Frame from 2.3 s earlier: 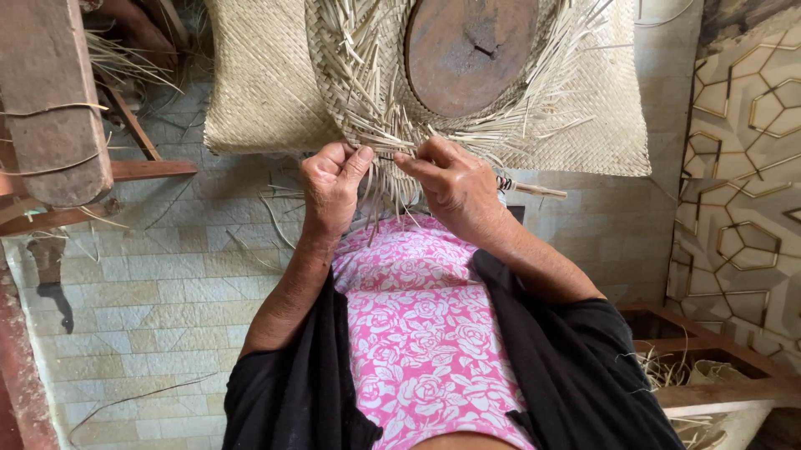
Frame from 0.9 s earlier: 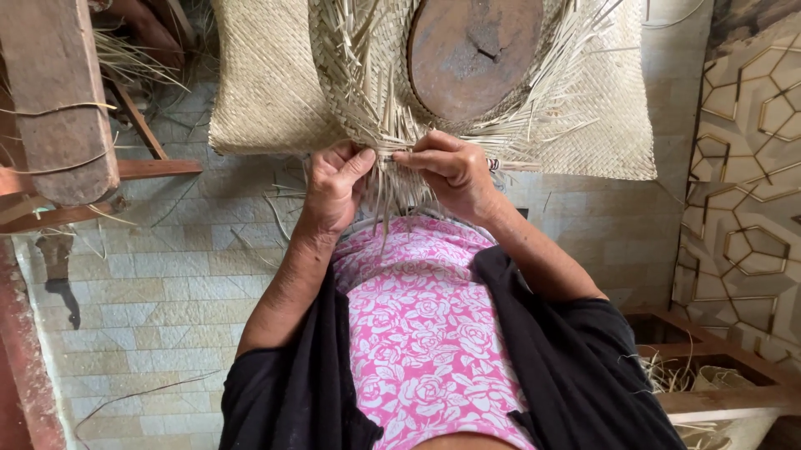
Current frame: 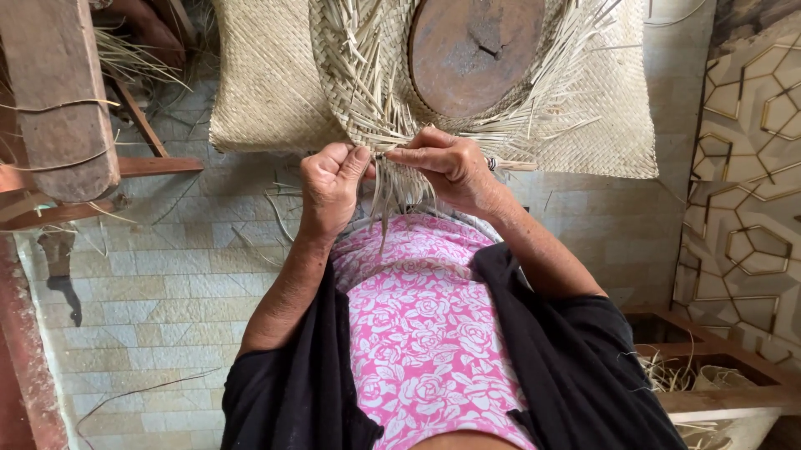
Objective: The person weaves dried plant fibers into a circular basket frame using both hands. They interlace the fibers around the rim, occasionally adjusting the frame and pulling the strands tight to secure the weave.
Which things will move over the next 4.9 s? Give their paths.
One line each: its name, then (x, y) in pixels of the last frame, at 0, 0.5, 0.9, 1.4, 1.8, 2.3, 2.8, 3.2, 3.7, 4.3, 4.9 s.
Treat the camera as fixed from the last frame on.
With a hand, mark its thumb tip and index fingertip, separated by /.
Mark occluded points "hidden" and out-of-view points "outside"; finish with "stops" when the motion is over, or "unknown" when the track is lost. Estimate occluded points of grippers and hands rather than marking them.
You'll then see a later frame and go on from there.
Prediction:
left hand: (369, 146)/(374, 170) (360, 149)/(367, 174) (371, 156)/(375, 163) (364, 156)/(367, 150) (373, 188)/(378, 186) (371, 163)/(362, 163) (374, 155)/(356, 145) (381, 160)/(357, 147) (376, 162)/(360, 179) (354, 144)/(361, 161) (391, 150)/(379, 150)
right hand: (410, 154)/(386, 152) (402, 155)/(381, 160) (409, 155)/(385, 156) (398, 157)/(387, 157) (393, 157)/(382, 156) (397, 158)/(389, 154) (399, 157)/(392, 157) (403, 156)/(391, 158) (410, 153)/(389, 154) (443, 156)/(405, 145) (439, 161)/(408, 149)

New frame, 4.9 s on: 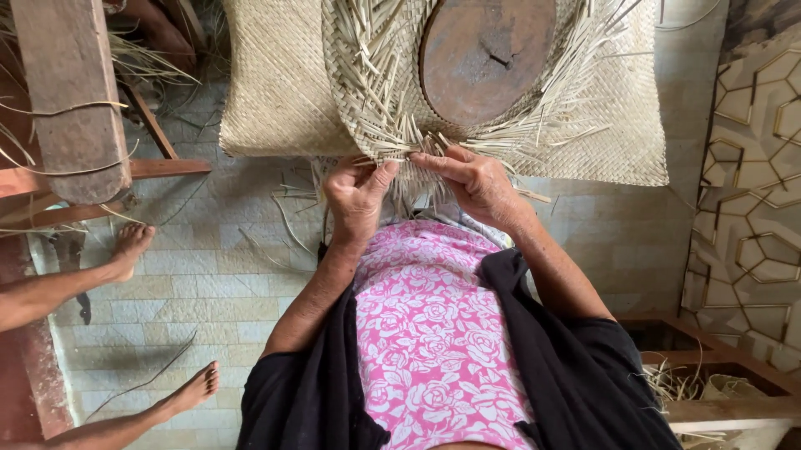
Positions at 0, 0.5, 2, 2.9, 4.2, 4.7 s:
left hand: (398, 158)/(387, 158) (386, 158)/(380, 173) (380, 152)/(375, 178) (364, 155)/(368, 179) (383, 192)/(387, 193) (385, 172)/(366, 163)
right hand: (446, 169)/(416, 157) (468, 170)/(439, 158) (435, 171)/(404, 166) (416, 171)/(395, 174) (405, 168)/(399, 164) (408, 169)/(404, 163)

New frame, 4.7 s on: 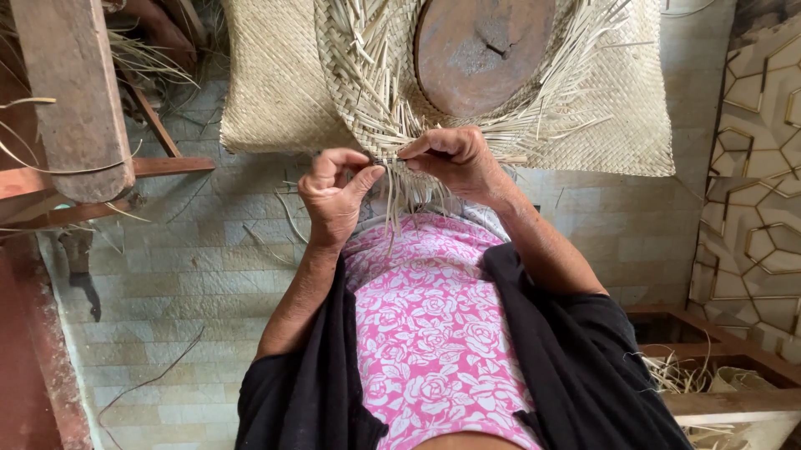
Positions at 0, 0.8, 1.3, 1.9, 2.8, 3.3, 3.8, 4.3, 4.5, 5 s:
left hand: (382, 166)/(363, 157) (387, 161)/(377, 149) (376, 154)/(360, 151) (377, 146)/(376, 175) (376, 153)/(373, 175) (377, 151)/(375, 175) (393, 140)/(390, 167) (366, 155)/(369, 181) (367, 155)/(370, 180) (380, 176)/(376, 172)
right hand: (405, 163)/(402, 156) (408, 159)/(399, 158) (416, 156)/(392, 151) (431, 160)/(388, 153) (434, 168)/(408, 167) (429, 163)/(406, 162) (416, 160)/(404, 164) (410, 166)/(398, 169) (412, 166)/(396, 169) (401, 161)/(395, 161)

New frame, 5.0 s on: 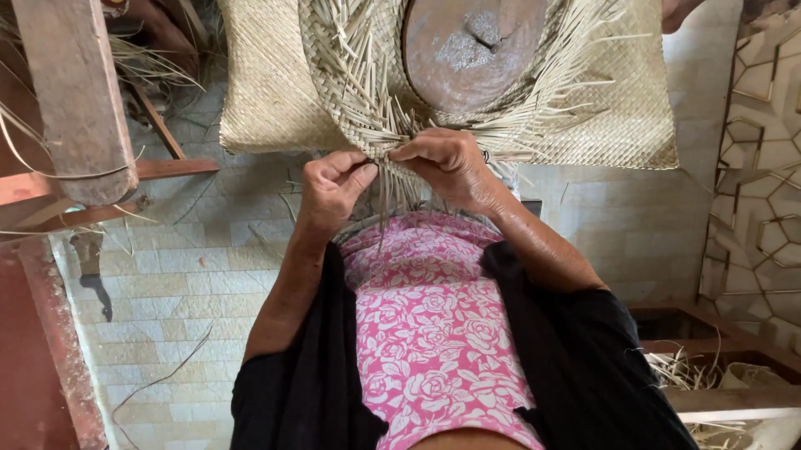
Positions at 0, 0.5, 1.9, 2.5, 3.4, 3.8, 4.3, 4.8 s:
left hand: (378, 173)/(374, 169) (373, 167)/(378, 162) (380, 162)/(366, 158) (378, 154)/(367, 180) (389, 152)/(379, 168) (375, 152)/(369, 173) (377, 153)/(370, 176) (387, 144)/(385, 157)
right hand: (398, 157)/(391, 157) (398, 157)/(392, 155) (403, 159)/(396, 161) (424, 156)/(390, 155) (449, 160)/(407, 152) (434, 165)/(404, 162) (427, 163)/(400, 158) (413, 161)/(400, 162)

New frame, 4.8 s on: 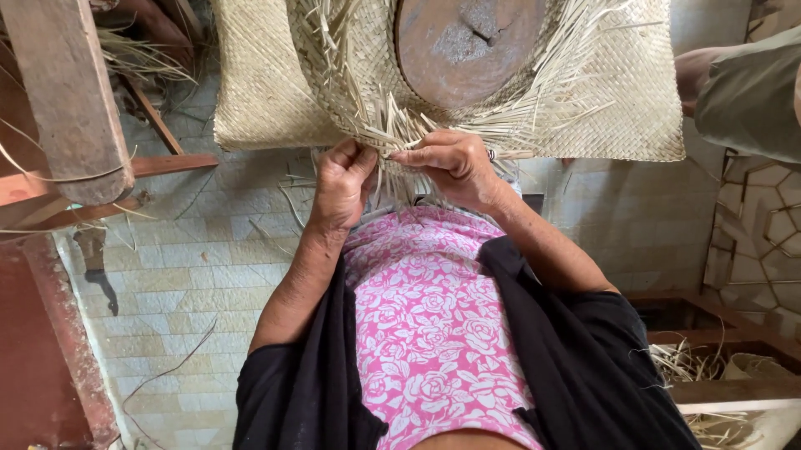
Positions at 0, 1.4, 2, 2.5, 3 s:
left hand: (383, 142)/(380, 156) (362, 161)/(364, 176) (356, 160)/(350, 152) (381, 199)/(383, 195) (367, 166)/(362, 164)
right hand: (409, 159)/(396, 161) (396, 154)/(388, 163) stops

